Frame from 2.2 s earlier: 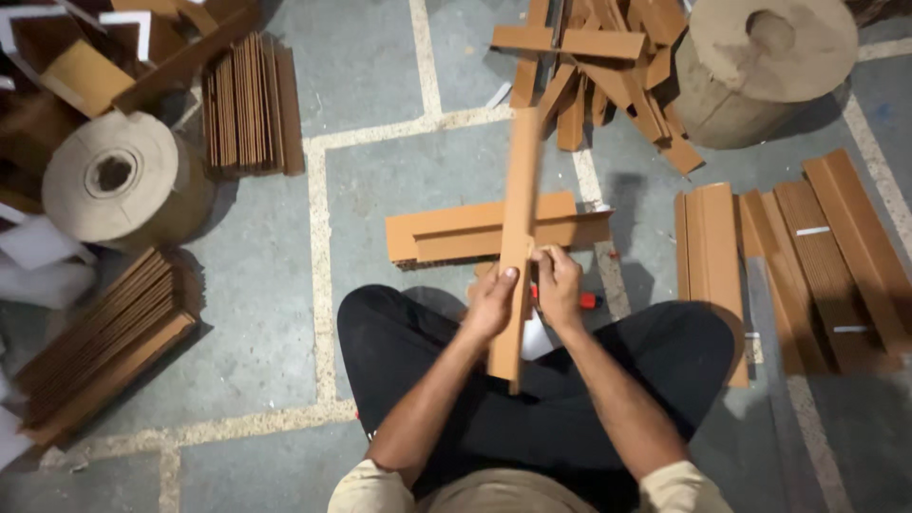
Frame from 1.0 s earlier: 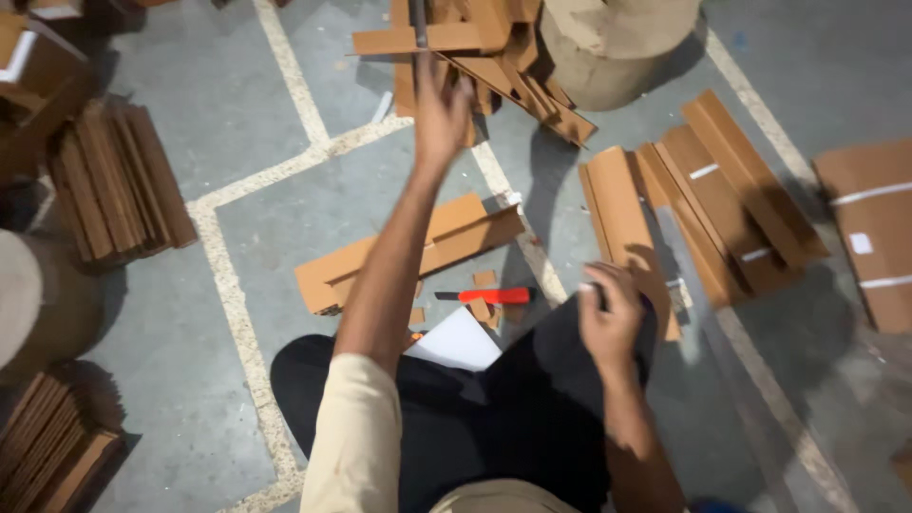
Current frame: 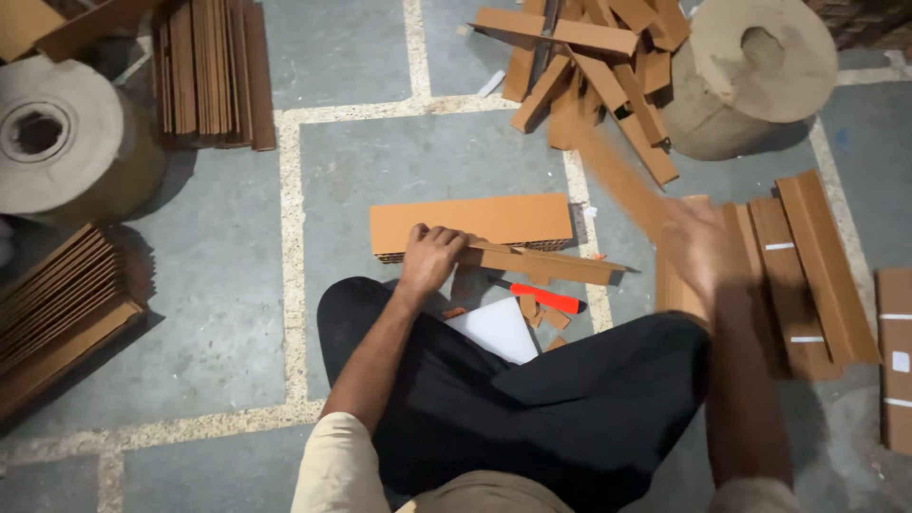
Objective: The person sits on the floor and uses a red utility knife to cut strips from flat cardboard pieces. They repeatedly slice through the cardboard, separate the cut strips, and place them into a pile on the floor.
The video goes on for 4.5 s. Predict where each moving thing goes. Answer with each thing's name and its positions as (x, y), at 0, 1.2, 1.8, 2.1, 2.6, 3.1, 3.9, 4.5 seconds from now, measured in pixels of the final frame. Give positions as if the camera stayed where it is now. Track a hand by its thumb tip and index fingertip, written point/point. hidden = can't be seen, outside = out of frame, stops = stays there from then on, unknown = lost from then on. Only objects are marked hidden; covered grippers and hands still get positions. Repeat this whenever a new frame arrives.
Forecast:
red utility knife: (542, 296) (542, 296) (542, 296) (542, 296) (542, 296) (542, 296) (529, 288) (499, 235)
notched cardboard template strip: (520, 261) (485, 226) (484, 223) (485, 219) (486, 221) (484, 222) (483, 221) (487, 215)
angled brown cardboard strip: (634, 192) (485, 209) (483, 207) (483, 203) stops
left hand: (455, 249)/(463, 240) (395, 222)/(379, 214) (390, 219)/(378, 216) (389, 216)/(381, 214) (391, 215)/(383, 217) (386, 219)/(358, 208) (465, 208)/(466, 206) (478, 210)/(477, 205)
right hand: (672, 231)/(668, 203) (564, 214)/(569, 205) (571, 214)/(574, 209) (570, 213)/(572, 220) (569, 215)/(576, 202) (599, 222)/(606, 213) (535, 306)/(540, 290) (502, 255)/(512, 239)

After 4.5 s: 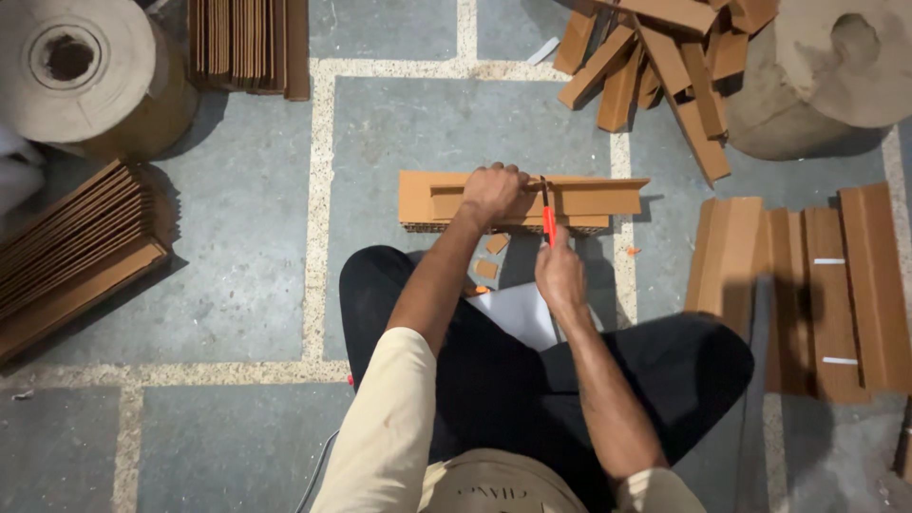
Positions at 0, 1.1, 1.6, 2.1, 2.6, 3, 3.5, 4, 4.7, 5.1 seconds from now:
red utility knife: (549, 225) (532, 202) (543, 237) (557, 219) (557, 223) (556, 224) (552, 208) (561, 278) (580, 276) (580, 276)
notched cardboard template strip: (536, 200) (534, 190) (533, 188) (539, 195) (541, 196) (541, 201) (538, 199) (543, 204) (530, 213) (527, 220)
angled brown cardboard strip: (536, 184) (539, 173) (547, 174) (545, 180) (544, 179) (542, 181) (540, 184) (546, 192) (533, 176) (692, 202)
left hand: (522, 190)/(521, 185) (526, 191)/(526, 176) (526, 190)/(540, 165) (532, 185)/(532, 174) (540, 189)/(539, 180) (533, 192)/(542, 176) (539, 189)/(537, 182) (523, 211)/(531, 183) (495, 214)/(505, 198) (544, 254)/(544, 216)
right hand: (544, 243)/(556, 227) (533, 212)/(541, 202) (553, 256)/(566, 253) (552, 234)/(565, 235) (550, 234)/(563, 233) (549, 231)/(566, 224) (555, 221)/(561, 213) (577, 276)/(576, 265) (549, 167)/(547, 169) (659, 214)/(645, 211)

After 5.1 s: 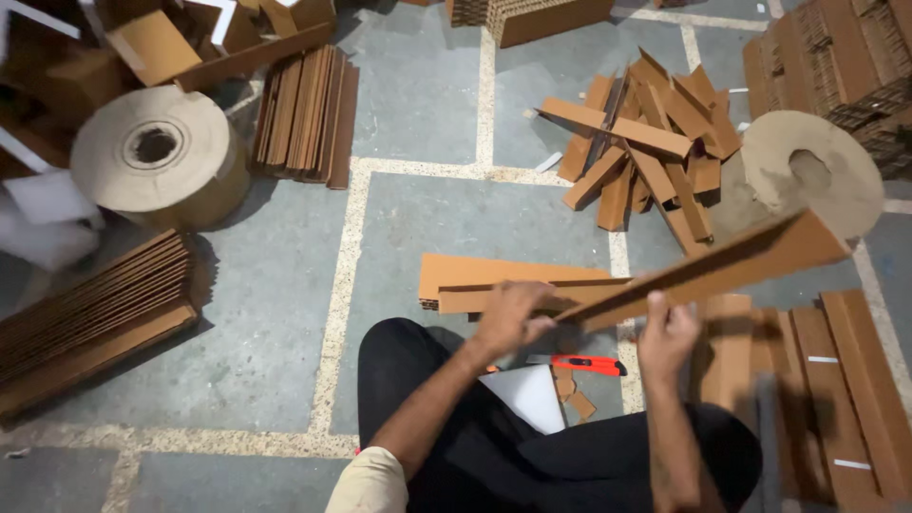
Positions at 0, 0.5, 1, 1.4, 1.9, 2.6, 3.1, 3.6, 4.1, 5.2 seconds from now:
angled brown cardboard strip: (684, 281) (657, 314) (614, 332) (593, 312) (608, 333) (583, 272) hidden hidden hidden hidden
angled brown cardboard strip: hidden hidden hidden hidden hidden (764, 350) (764, 350) (758, 350) (769, 350) (531, 260)
left hand: (551, 325)/(550, 289) (596, 350)/(600, 331) (580, 355)/(583, 337) (577, 343)/(580, 324) (567, 345)/(572, 331) (564, 329)/(555, 289) (537, 339)/(527, 296) (520, 305)/(520, 275) (488, 280)/(491, 273) (459, 262)/(434, 234)
right hand: (655, 291)/(643, 289) (625, 333)/(630, 321) (597, 340)/(594, 333) (600, 323)/(589, 329) (579, 337)/(580, 349) (557, 373)/(554, 363) (747, 238)/(749, 230) (750, 407)/(763, 405) (747, 393)/(780, 377) (608, 288)/(626, 262)

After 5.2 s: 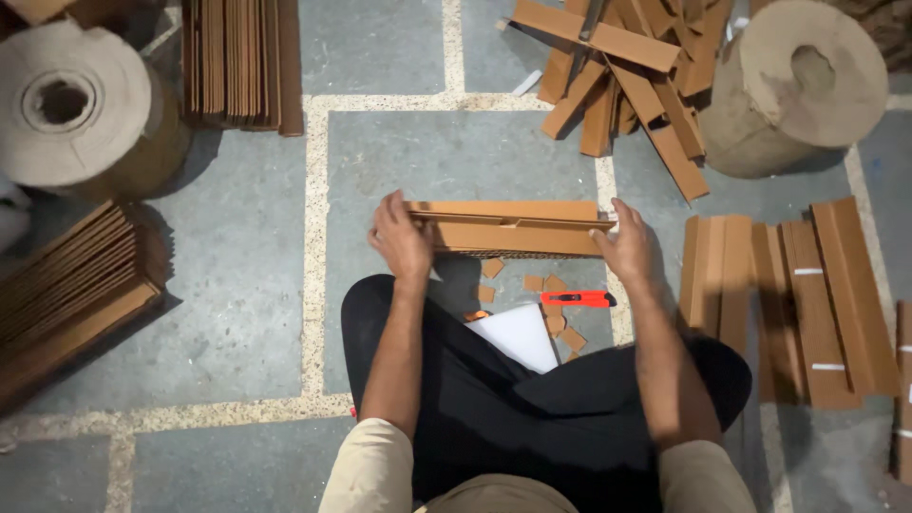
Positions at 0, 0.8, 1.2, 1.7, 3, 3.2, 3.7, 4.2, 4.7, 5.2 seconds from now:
red utility knife: (574, 298) (574, 298) (568, 286) (570, 275) (531, 235) (529, 219) (542, 249) (552, 240) (550, 239) (542, 225)
notched cardboard template strip: (509, 235) (511, 220) (514, 218) (523, 217) stops
angled brown cardboard strip: (509, 219) (524, 205) (526, 203) (540, 208) (523, 195) (525, 193) (527, 202) (529, 202) (529, 198) (524, 193)
left hand: (432, 221)/(400, 194) (416, 214)/(411, 212) (410, 219)/(391, 199) (499, 220)/(500, 187) (513, 215)/(516, 198) (510, 209)/(513, 198) (515, 212)/(518, 195) (518, 207)/(521, 199) (523, 214)/(527, 201) (524, 211)/(530, 198)
right hand: (594, 231)/(612, 202) (606, 219)/(610, 206) (589, 265)/(587, 262) (582, 291)/(577, 277) (524, 246)/(538, 237) (524, 229)/(538, 224) (540, 268)/(554, 252) (542, 253)/(559, 241) (541, 252)/(556, 249) (538, 235)/(551, 231)

